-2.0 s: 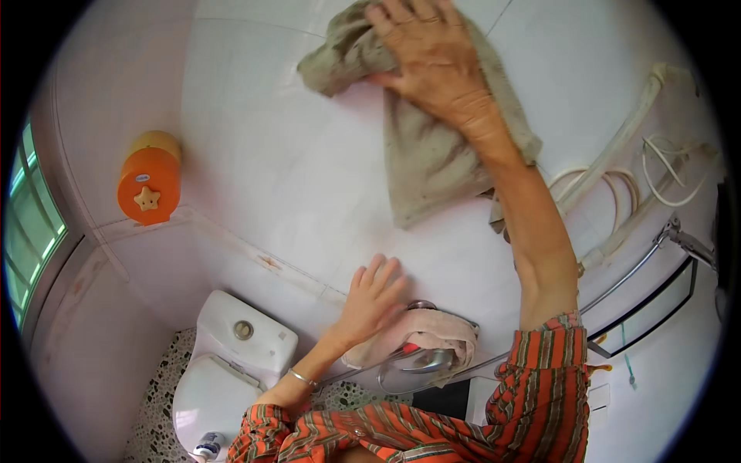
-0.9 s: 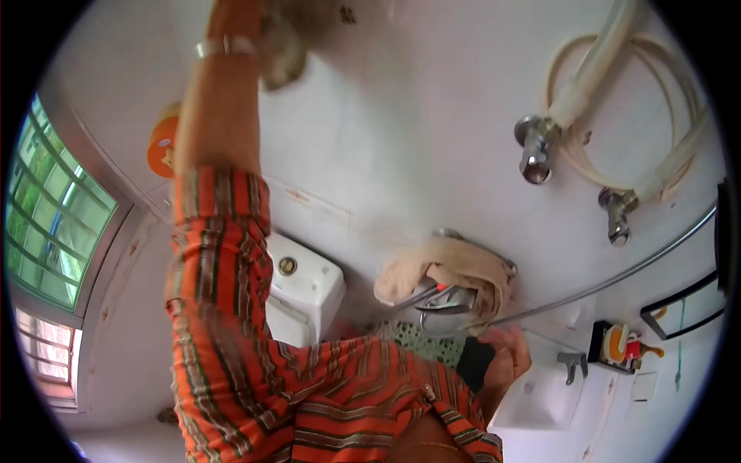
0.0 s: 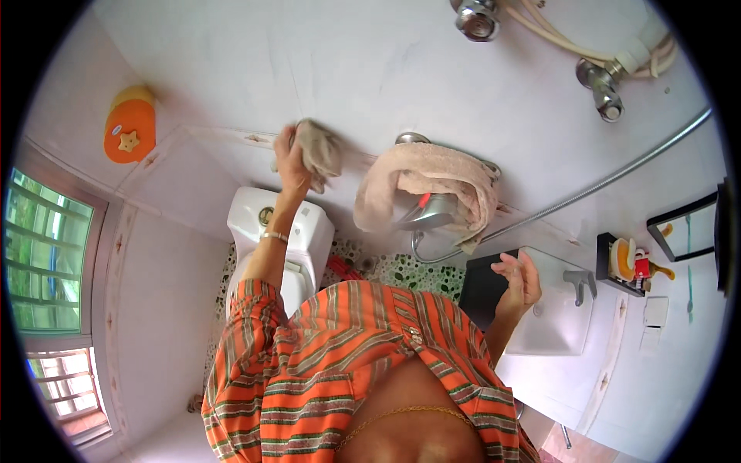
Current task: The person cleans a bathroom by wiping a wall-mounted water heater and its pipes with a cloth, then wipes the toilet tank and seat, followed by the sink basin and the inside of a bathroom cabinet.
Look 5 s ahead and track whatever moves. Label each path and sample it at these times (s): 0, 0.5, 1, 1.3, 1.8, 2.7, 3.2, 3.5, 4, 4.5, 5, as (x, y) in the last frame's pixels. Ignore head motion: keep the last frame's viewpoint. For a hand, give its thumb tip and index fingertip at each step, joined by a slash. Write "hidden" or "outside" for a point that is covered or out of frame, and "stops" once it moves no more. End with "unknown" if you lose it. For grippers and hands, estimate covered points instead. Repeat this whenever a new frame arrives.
grey-green cleaning cloth: (317, 150) (486, 102) (385, 84) (259, 64) (178, 53) (275, 210) (258, 234) (251, 245) (240, 261) (273, 204) (278, 212)
left hand: (307, 141)/(302, 123) (477, 79)/(500, 57) (376, 71)/(366, 44) (252, 53)/(215, 48) (164, 47)/(143, 38) (259, 186)/(257, 176) unknown
right hand: (517, 267)/(521, 249) (494, 272)/(498, 258) (508, 268)/(510, 255) (495, 257)/(496, 243) (501, 260)/(502, 246) (478, 207)/(476, 192) (500, 162)/(500, 152) (515, 169)/(516, 160) (516, 174)/(516, 166) (523, 177)/(520, 168) (518, 169)/(513, 163)

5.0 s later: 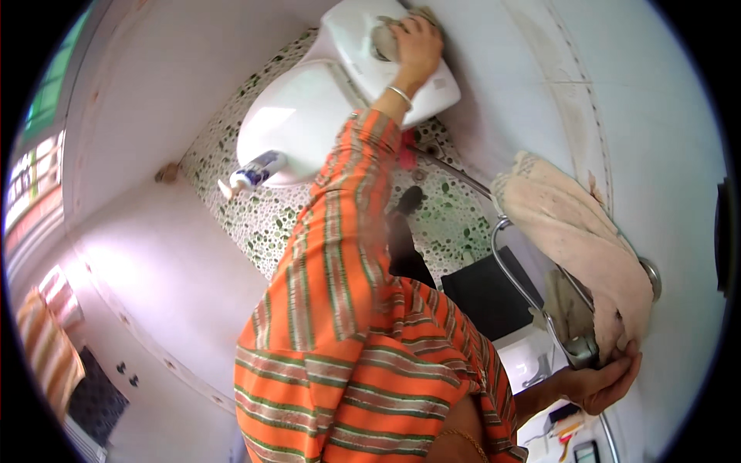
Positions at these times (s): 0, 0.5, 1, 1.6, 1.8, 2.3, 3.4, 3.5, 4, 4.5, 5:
grey-green cleaning cloth: (394, 37) (407, 89) (287, 117) (337, 120) (370, 118) (458, 166) (402, 215) (414, 239) (436, 255) (337, 123) (338, 101)
white and purple pump bottle: (257, 171) (257, 171) (257, 171) (257, 171) (257, 171) (257, 171) (257, 171) (257, 171) (257, 171) (253, 172) (258, 204)
left hand: (430, 40)/(425, 24) (404, 113)/(412, 98) (307, 128)/(301, 119) (361, 132)/(354, 119) (394, 134)/(384, 118) (449, 186)/(461, 169) (406, 232)/(414, 209) (396, 245)/(406, 219) (315, 156)/(263, 163) (283, 153)/(254, 158) (277, 215)/(265, 209)
right hand: (629, 362)/(635, 346) (639, 335)/(645, 318) (641, 368)/(648, 354) (633, 362)/(650, 367) (637, 361)/(651, 364) (651, 331)/(660, 316) (403, 253)/(405, 215) (413, 244)/(407, 213) (445, 265)/(448, 232) (357, 161)/(344, 133) (336, 123)/(335, 93)

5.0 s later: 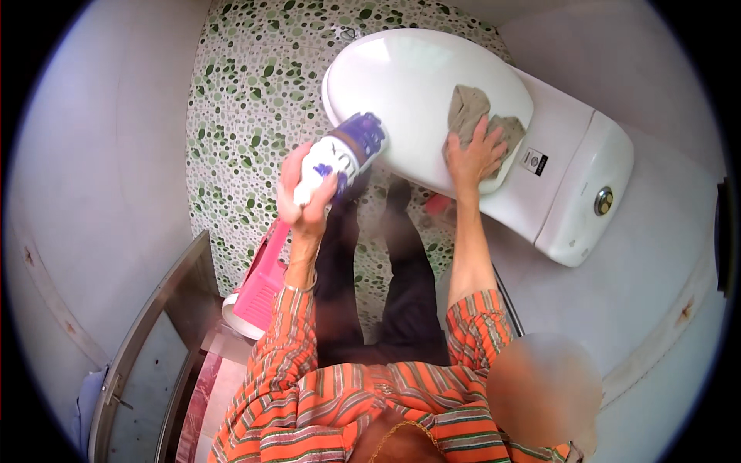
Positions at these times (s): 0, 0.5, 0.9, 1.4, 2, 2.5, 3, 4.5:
grey-green cleaning cloth: (477, 123) (357, 66) (411, 150) (447, 185) (375, 286) (339, 348) (419, 367) (448, 329)
white and purple pump bottle: (342, 156) (297, 268) (306, 244) (312, 246) (378, 236) (337, 227) (351, 232) (432, 338)
left hand: (326, 177)/(310, 147) (293, 287)/(280, 273) (289, 275)/(275, 247) (286, 262)/(271, 229) (372, 195)/(390, 164) (335, 192)/(352, 175) (355, 195)/(374, 182) (463, 350)/(484, 339)
right hand: (449, 133)/(483, 114) (372, 94)/(354, 61) (416, 186)/(409, 179) (441, 212)/(438, 202) (387, 302)/(397, 293) (331, 356)/(343, 358) (408, 366)/(412, 373) (434, 327)/(442, 325)

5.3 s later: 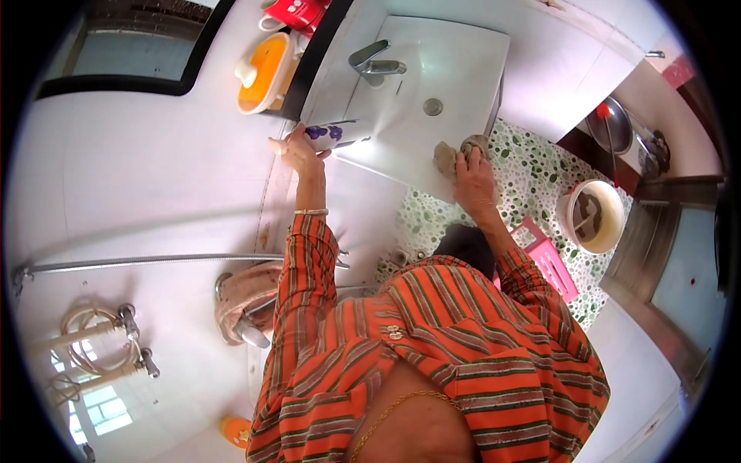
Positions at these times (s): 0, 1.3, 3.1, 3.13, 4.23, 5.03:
grey-green cleaning cloth: (459, 156) (467, 155) (524, 245) (526, 243) (467, 164) (462, 163)
white and purple pump bottle: (332, 135) (349, 108) (345, 125) stops
pink plastic stool: (542, 262) (542, 262) (542, 262) (542, 262) (542, 262) (545, 303)
left hand: (300, 121)/(295, 128) (365, 93)/(325, 85) (409, 178)/(397, 156) (409, 176)/(398, 155) (456, 190)/(458, 152) (458, 188)/(441, 148)
right hand: (456, 181)/(461, 151) (467, 181)/(469, 152) (517, 249)/(523, 239) (523, 245)/(529, 231) (526, 248)/(537, 231) (548, 284)/(549, 276)

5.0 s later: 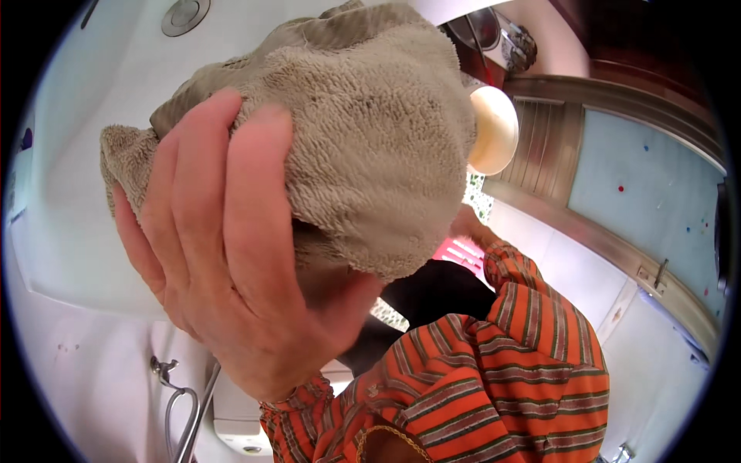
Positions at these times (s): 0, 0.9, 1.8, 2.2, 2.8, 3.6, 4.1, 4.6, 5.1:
grey-green cleaning cloth: (336, 139) (153, 140) (145, 111) (169, 51) (150, 57) (132, 120) (149, 73) (350, 1) (510, 110)
pink plastic stool: (459, 252) (452, 208) hidden hidden hidden hidden hidden hidden hidden
dark grey cabinet door: hidden (283, 76) (269, 51) (283, 47) (369, 40) (426, 18) outside (484, 8) outside
left hand: (335, 218)/(238, 111) (162, 182)/(99, 154) (175, 129)/(105, 142) (180, 81)/(118, 101) (186, 83)/(110, 101) (174, 139)/(92, 161) (164, 103)/(99, 107) (366, 66)/(306, 39) (529, 27)/outside
right hand: (440, 220)/(437, 210) (395, 216)/(398, 214) (204, 152)/(212, 156) (231, 127)/(239, 129) (372, 93)/(365, 84) (463, 38)/(443, 27) (497, 4)/outside (422, 80)/(373, 54) (539, 134)/(515, 96)

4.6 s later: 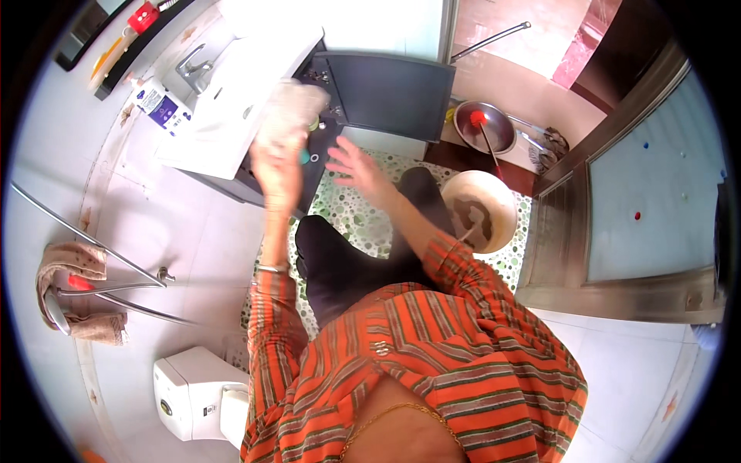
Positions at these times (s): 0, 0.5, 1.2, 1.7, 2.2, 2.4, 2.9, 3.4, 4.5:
grey-green cleaning cloth: (292, 110) (491, 187) (362, 114) (329, 85) (323, 101) (331, 132) (328, 111) (319, 80) (327, 104)
dark grey cabinet door: (391, 95) (367, 96) (329, 105) (356, 140) (360, 145) (344, 114) (364, 150) stops
left hand: (300, 137)/(282, 128) (463, 98)/(454, 74) (395, 171)/(398, 159) (423, 191)/(424, 181) (399, 176)/(372, 158) (384, 165)/(369, 156) (400, 184)/(373, 161) (414, 192)/(384, 163) (412, 196)/(382, 168)
right hand: (351, 150)/(335, 143) (522, 200)/(500, 175) (363, 142)/(373, 101) (329, 94)/(335, 71) (331, 113)/(344, 92) (339, 147)/(349, 122) (335, 122)/(347, 104) (324, 92)/(335, 76) (334, 112)/(347, 93)

